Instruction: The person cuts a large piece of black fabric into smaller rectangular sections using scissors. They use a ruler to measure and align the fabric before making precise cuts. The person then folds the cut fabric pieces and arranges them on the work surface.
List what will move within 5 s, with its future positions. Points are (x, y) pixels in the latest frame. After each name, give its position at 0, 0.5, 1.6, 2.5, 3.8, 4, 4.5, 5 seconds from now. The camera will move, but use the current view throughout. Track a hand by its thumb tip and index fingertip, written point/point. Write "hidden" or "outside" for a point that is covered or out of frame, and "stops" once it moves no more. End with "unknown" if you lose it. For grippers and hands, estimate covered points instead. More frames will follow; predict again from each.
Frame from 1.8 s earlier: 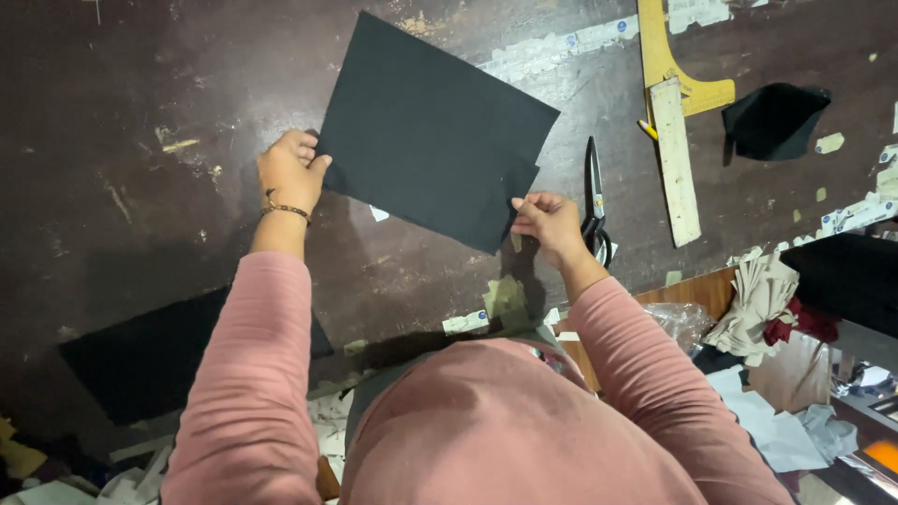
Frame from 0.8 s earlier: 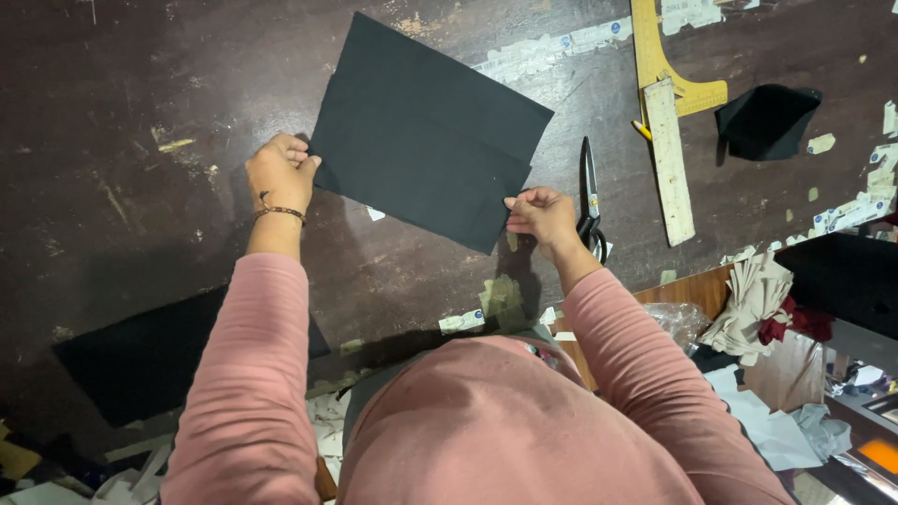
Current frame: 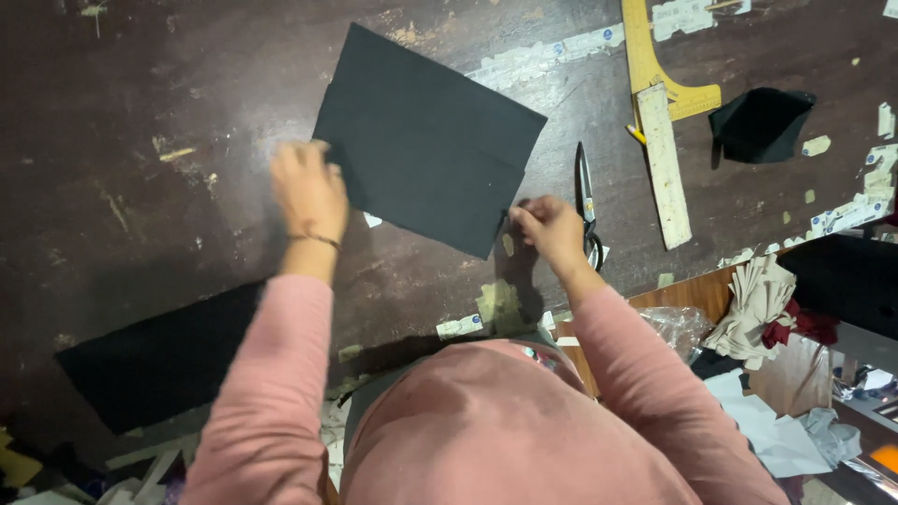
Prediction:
large layered black fabric panel: (424, 140) (399, 202) (392, 206) stops
black-handled scissors: (586, 213) (583, 228) (524, 292) (503, 271) (458, 232) (448, 222) (437, 212) (424, 205)
left hand: (338, 172)/(327, 149) (400, 268)/(373, 210) (455, 266)/(420, 210) (455, 266)/(432, 214) (452, 268)/(417, 210) (450, 269)/(418, 211) (377, 181)/(356, 145) (379, 184)/(352, 150)
right hand: (516, 212)/(527, 213) (561, 268)/(588, 254) (529, 329)/(540, 314) (504, 310)/(524, 300) (478, 271)/(483, 263) (443, 261)/(473, 256) (427, 244)/(463, 244) (413, 240)/(450, 239)

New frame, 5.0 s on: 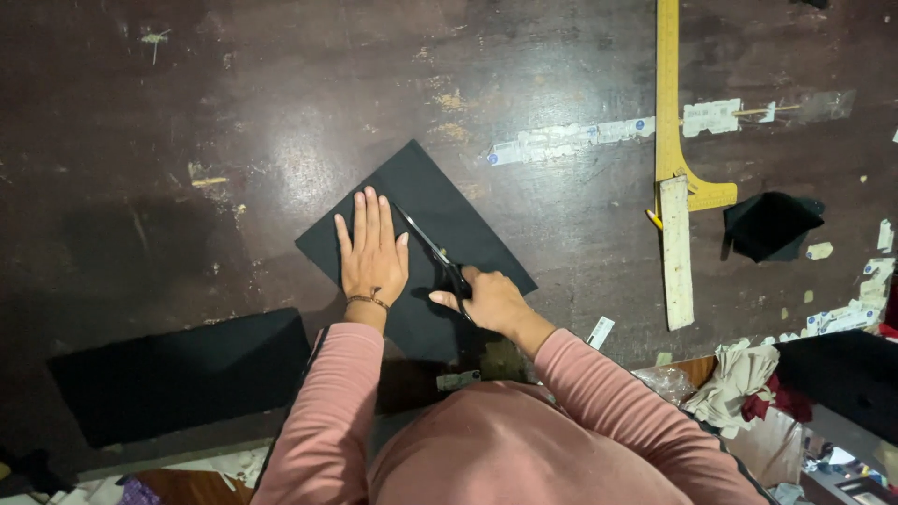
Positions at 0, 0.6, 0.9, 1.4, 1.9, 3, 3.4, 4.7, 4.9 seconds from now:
large layered black fabric panel: (406, 262) (406, 262) (406, 262) (397, 281) (362, 268) (299, 243) stops
black-handled scissors: (445, 261) (427, 240) (423, 233) (580, 251) (601, 251) (602, 262) stops
cream straight ruler: (678, 252) (678, 252) (678, 252) (678, 252) (678, 252) (677, 254) (685, 254) (474, 244) (475, 244)
left hand: (405, 234)/(383, 199) (403, 235)/(383, 198) (405, 235)/(384, 198) (393, 238)/(371, 203) (406, 284)/(387, 249) (473, 299)/(463, 267) (473, 305)/(464, 272) (461, 305)/(462, 273) (461, 305)/(462, 273)
right hand: (431, 298)/(465, 297) (432, 277)/(449, 270) (428, 268)/(441, 263) (565, 289)/(598, 283) (569, 298)/(577, 274) (671, 273)/(694, 273) (691, 264)/(703, 265) (489, 257)/(500, 248) (489, 256)/(499, 248)

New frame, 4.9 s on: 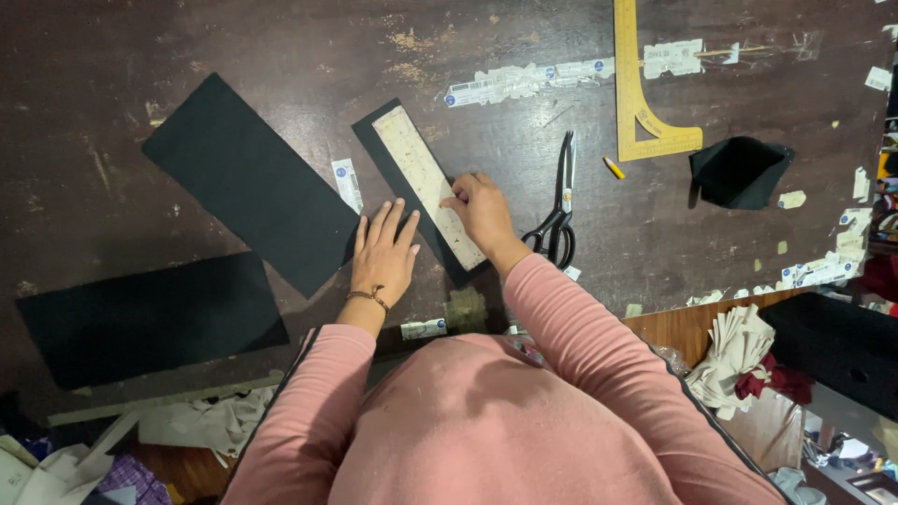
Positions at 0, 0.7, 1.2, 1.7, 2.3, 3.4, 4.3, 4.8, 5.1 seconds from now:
large layered black fabric panel: (253, 185) (253, 185) (253, 185) (253, 185) (253, 185) (253, 185) (253, 185) (218, 198) (199, 208)
narrow folded black fabric strip: (413, 196) (413, 196) (424, 200) (437, 210) (415, 219) (386, 181) (386, 181) hidden hidden
black fabric piece with white thread: hidden hidden hidden hidden hidden (1, 247) (418, 287) (405, 193) (417, 195)
cream straight ruler: (429, 187) (469, 138) (481, 139) stops
left hand: (416, 247)/(417, 215) (417, 246)/(416, 214) (443, 251)/(429, 247) (424, 278)/(413, 282) (384, 282)/(367, 276) (58, 277)/(45, 280) (359, 271)/(331, 243) (277, 234)/(258, 201) (375, 271)/(382, 247)
right hand: (445, 200)/(455, 192) (462, 171)/(472, 154) (438, 235)/(437, 234) (500, 237)/(496, 228) (424, 269)/(395, 208) (58, 311)/outside (467, 219)/(481, 205) (437, 231)/(441, 210) (453, 226)/(470, 207)

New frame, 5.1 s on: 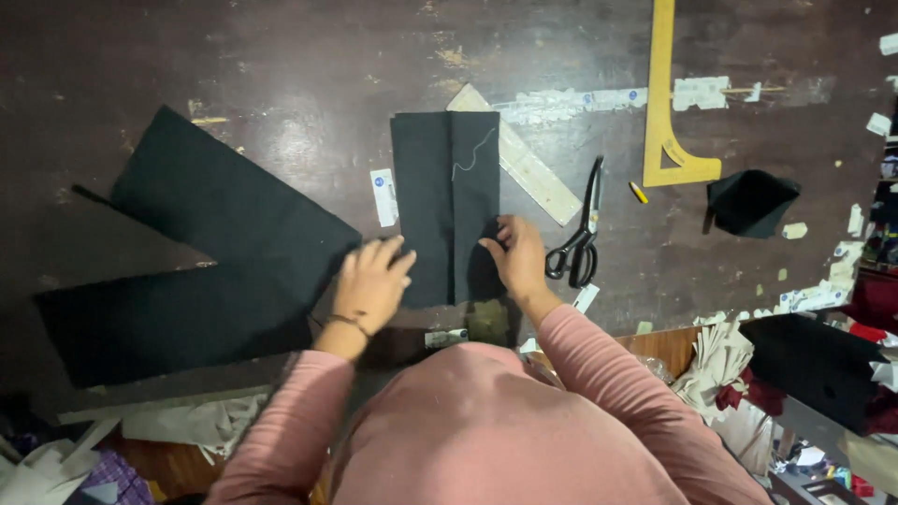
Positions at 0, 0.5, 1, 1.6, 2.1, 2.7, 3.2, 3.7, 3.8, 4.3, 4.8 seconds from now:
black fabric piece with white thread: (449, 209) (453, 238) (491, 267) (485, 323) (480, 330) (458, 294) (438, 304) (437, 288) (436, 285) (435, 281) (447, 323)
left hand: (405, 282)/(413, 259) (458, 227)/(496, 204) (413, 259)/(430, 235) (330, 343)/(311, 335) (323, 375)/(316, 372) (336, 345)/(333, 346) (365, 370)/(368, 361) (352, 328)/(342, 319) (349, 322)/(340, 318) (348, 313)/(341, 313) (373, 379)/(374, 373)
right hand: (483, 242)/(500, 224) (491, 263)/(498, 243) (562, 308)/(569, 303) (631, 340)/(647, 338) (643, 302)/(649, 297) (584, 309)/(591, 303) (533, 335)/(537, 332) (535, 284)/(536, 277) (530, 274)/(533, 265) (518, 284)/(526, 262) (530, 345)/(530, 339)

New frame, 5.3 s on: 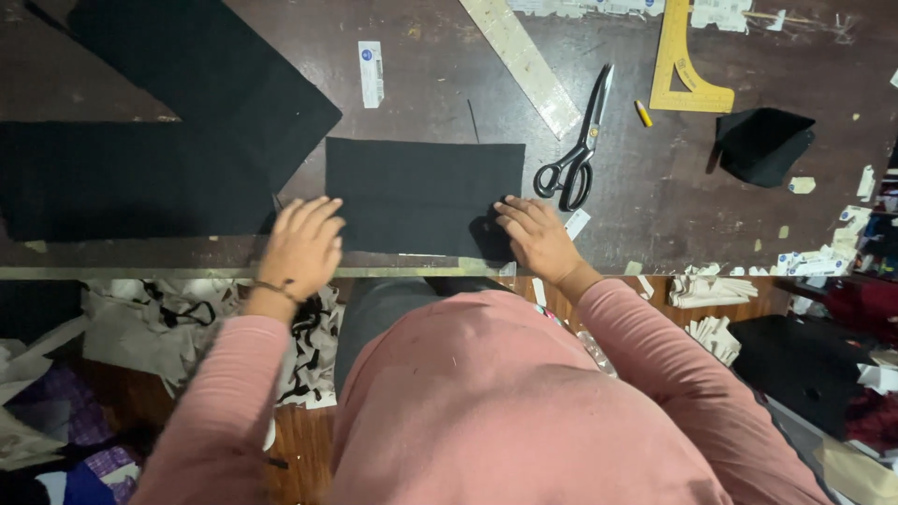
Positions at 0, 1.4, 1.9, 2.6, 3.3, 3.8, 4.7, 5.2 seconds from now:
black fabric piece with white thread: (424, 198) (454, 155) (454, 155) (454, 155) (449, 164) (447, 202) (456, 184) (462, 179)
cream straight ruler: (514, 55) (423, 173) (426, 175) (441, 155) (660, 33) stops
left hand: (339, 239)/(340, 224) (421, 220)/(406, 180) (420, 218)/(408, 173) (419, 219)/(407, 171) (428, 201)/(438, 162) (403, 257)/(426, 197) (376, 139)/(365, 122) (368, 130)/(360, 122)
right hand: (506, 232)/(498, 221) (466, 213)/(468, 202) (464, 216)/(455, 189) (475, 202)/(470, 177) (469, 294)/(467, 232) (483, 285)/(476, 262) (503, 242)/(502, 253) (504, 242)/(507, 253)

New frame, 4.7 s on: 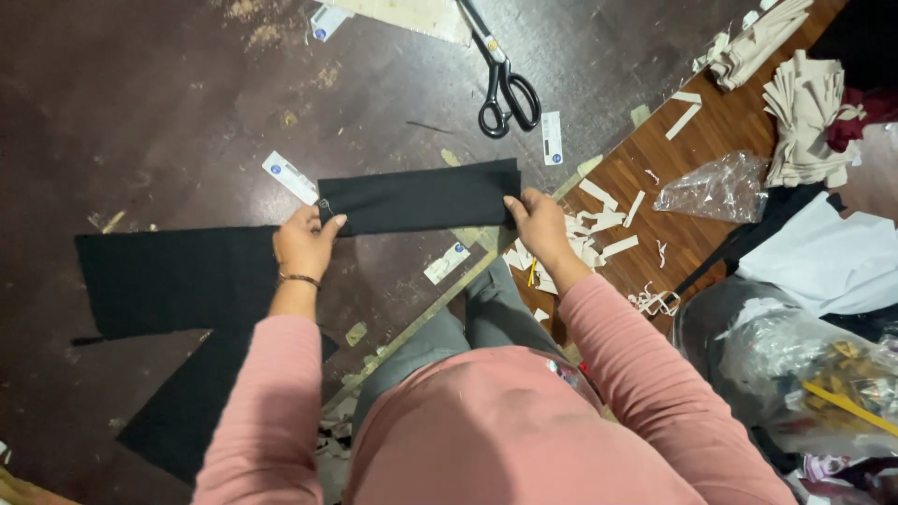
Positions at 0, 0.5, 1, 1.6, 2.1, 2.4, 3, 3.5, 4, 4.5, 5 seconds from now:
black fabric piece with white thread: (420, 199) (415, 196) (415, 195) (407, 189) (390, 166) (365, 119) (306, 83) stops
cream straight ruler: (393, 8) (393, 8) (393, 8) (393, 8) (393, 8) outside (241, 28) (315, 102) (297, 98) (296, 97) (286, 100)
left hand: (340, 218)/(322, 213) (328, 218)/(318, 218) (329, 220)/(311, 215) (390, 253)/(374, 211) (377, 213)/(371, 185) (388, 183)/(365, 153) (383, 178)/(347, 145) (359, 166)/(326, 142) (365, 165)/(328, 144) (370, 169)/(325, 144) (378, 172)/(327, 142)
right hand: (504, 200)/(513, 208) (504, 200)/(515, 206) (503, 202)/(515, 207) (449, 268)/(439, 226) (475, 257)/(466, 224) (441, 63)/(445, 45) (424, 138)/(418, 131) (441, 179)/(428, 159) (434, 178)/(420, 164) (433, 184)/(417, 168) (437, 185)/(417, 169)

